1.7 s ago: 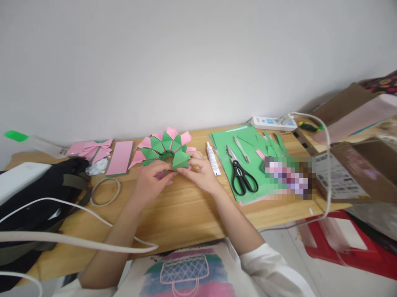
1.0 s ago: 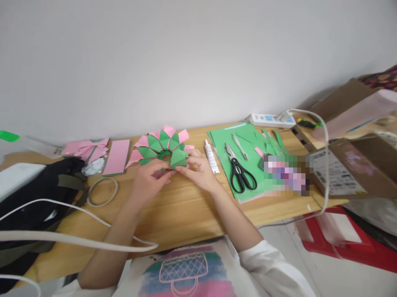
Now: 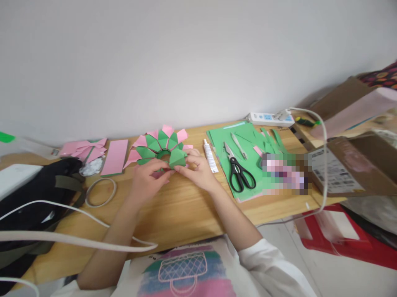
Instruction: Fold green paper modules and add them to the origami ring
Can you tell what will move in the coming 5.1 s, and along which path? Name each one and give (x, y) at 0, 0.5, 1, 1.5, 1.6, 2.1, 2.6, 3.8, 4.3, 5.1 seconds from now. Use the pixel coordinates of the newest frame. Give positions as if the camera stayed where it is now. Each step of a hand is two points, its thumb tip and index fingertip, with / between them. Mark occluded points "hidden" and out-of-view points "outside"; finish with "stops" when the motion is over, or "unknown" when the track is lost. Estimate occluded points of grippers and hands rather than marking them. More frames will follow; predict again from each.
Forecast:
folded green paper module: (177, 158) (177, 157) (178, 157) (178, 158) (178, 158) (178, 157) (178, 157) (178, 157) (177, 157) (188, 150)
right hand: (173, 168)/(181, 172) (174, 167)/(182, 172) (174, 167)/(182, 172) (173, 168)/(182, 172) (173, 168)/(182, 172) (174, 167)/(181, 171) (174, 167)/(182, 171) (174, 167)/(185, 172) (173, 167)/(186, 172) (184, 157)/(186, 161)

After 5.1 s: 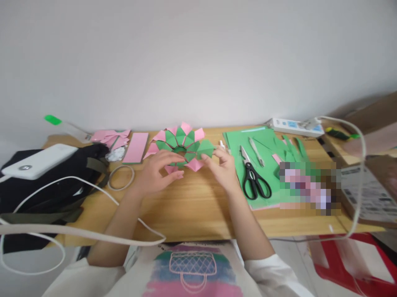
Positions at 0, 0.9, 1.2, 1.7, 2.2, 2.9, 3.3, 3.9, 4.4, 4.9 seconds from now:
folded green paper module: (205, 149) (220, 145) (218, 144) (215, 146) (213, 147) (203, 157) (199, 156) (195, 155) (194, 155) (183, 155)
left hand: (184, 171)/(186, 163) (183, 164)/(190, 167) (184, 163)/(190, 167) (193, 170)/(195, 159) (190, 169)/(192, 162) (194, 166)/(193, 170) (190, 163)/(188, 168) (186, 160)/(185, 165) (185, 160)/(184, 164) (173, 162)/(173, 165)
right hand: (201, 156)/(202, 160) (218, 146)/(223, 158) (215, 146)/(215, 153) (213, 147)/(215, 156) (211, 150)/(211, 148) (202, 166)/(201, 171) (280, 176)/(298, 172) (278, 183)/(289, 177) (287, 185)/(302, 183) (288, 186)/(313, 186)

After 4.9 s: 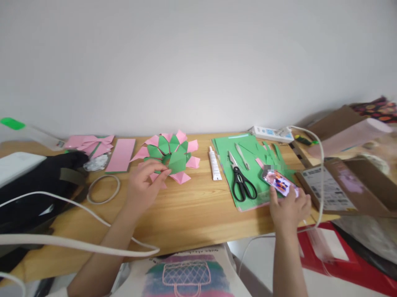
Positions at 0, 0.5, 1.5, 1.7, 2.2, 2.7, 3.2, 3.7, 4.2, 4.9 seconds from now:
folded green paper module: (177, 163) (122, 182) (221, 181) (217, 172) (188, 183) (191, 214) (202, 216) (209, 210) (218, 172) (204, 177)
left hand: (167, 169)/(167, 173) (109, 192)/(111, 197) (176, 188)/(179, 185) (176, 183)/(179, 180) (180, 190)/(180, 194) (173, 235)/(181, 238) (171, 236)/(177, 226) (189, 213)/(193, 217) (180, 173)/(185, 173) (187, 168)/(189, 169)
right hand: (271, 187)/(290, 185) (231, 189)/(239, 179) (218, 190)/(222, 197) (217, 183)/(220, 188) (198, 198)/(194, 196) (207, 220)/(193, 211) (201, 226)/(196, 232) (202, 216)/(196, 218) (209, 175)/(210, 176) (201, 174)/(198, 168)

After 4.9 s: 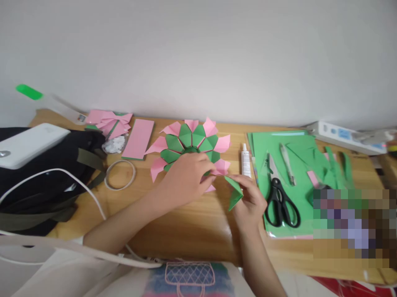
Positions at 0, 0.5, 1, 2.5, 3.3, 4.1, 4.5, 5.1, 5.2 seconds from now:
folded green paper module: (234, 191) (230, 191) (229, 193) (215, 187) (213, 192) (214, 194) (216, 194) (231, 180) (228, 176)
pink and green origami ring: (190, 153) (190, 154) (189, 153) (191, 155) (192, 157) (192, 158) (191, 158) (196, 172) (190, 179)
left hand: (212, 174)/(214, 175) (201, 178)/(204, 180) (209, 171)/(212, 175) (205, 173)/(210, 177) (203, 175)/(210, 178) (202, 175)/(209, 178) (202, 174)/(210, 178) (209, 181)/(209, 184) (205, 184)/(204, 183)
right hand: (228, 184)/(228, 178) (228, 184)/(226, 177) (228, 187)/(227, 179) (226, 188)/(224, 184) (225, 191)/(223, 186) (224, 190)/(223, 183) (225, 186)/(223, 184) (233, 184)/(234, 179) (234, 186)/(233, 179)

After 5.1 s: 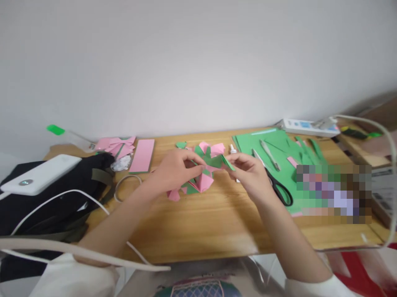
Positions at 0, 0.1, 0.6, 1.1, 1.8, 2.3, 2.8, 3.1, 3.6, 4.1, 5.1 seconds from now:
folded green paper module: (220, 163) (216, 157) (212, 168) (230, 212) (255, 275) outside (230, 274) (248, 266) (259, 274) (283, 252) (232, 165)
pink and green origami ring: (195, 172) (191, 178) (195, 183) (199, 176) (210, 189) (210, 189) (210, 189) (210, 189) (210, 189) (209, 190) (191, 212)
left hand: (205, 167)/(206, 171) (201, 167)/(200, 169) (200, 176)/(197, 177) (194, 175)/(193, 174) (246, 262)/(249, 246) outside (230, 279)/(225, 291) (235, 277)/(238, 269) (240, 259)/(248, 257) (231, 226)/(234, 216) (194, 192)/(195, 198)
right hand: (222, 164)/(222, 162) (220, 161)/(221, 159) (209, 162)/(202, 158) (211, 213)/(233, 193) (256, 256)/(250, 256) (263, 293)/(223, 265) (245, 278)/(237, 274) (249, 263)/(247, 260) (246, 263)/(243, 260) (271, 245)/(272, 241) (213, 171)/(214, 178)

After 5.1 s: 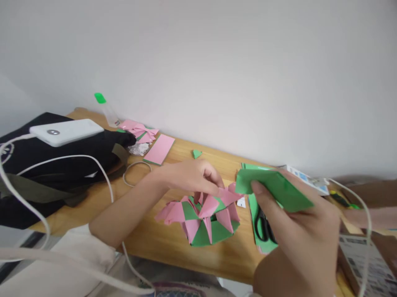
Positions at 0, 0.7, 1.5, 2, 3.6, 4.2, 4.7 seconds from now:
folded green paper module: (273, 186) (243, 179) (245, 174) (247, 174) (243, 160) (249, 163) (248, 165)
pink and green origami ring: (202, 216) (195, 214) (195, 213) (195, 212) (198, 208) stops
left hand: (221, 198)/(220, 203) (221, 191)/(221, 196) (225, 189)/(219, 193) (225, 188)/(220, 192) (220, 180)/(209, 183) (216, 177)/(209, 185) (218, 177)/(209, 187)
right hand: (254, 186)/(253, 192) (241, 178)/(227, 166) (239, 174)/(230, 163) (242, 176)/(229, 166) (243, 167)/(253, 193) (244, 172)/(243, 187) (242, 171)/(246, 188)

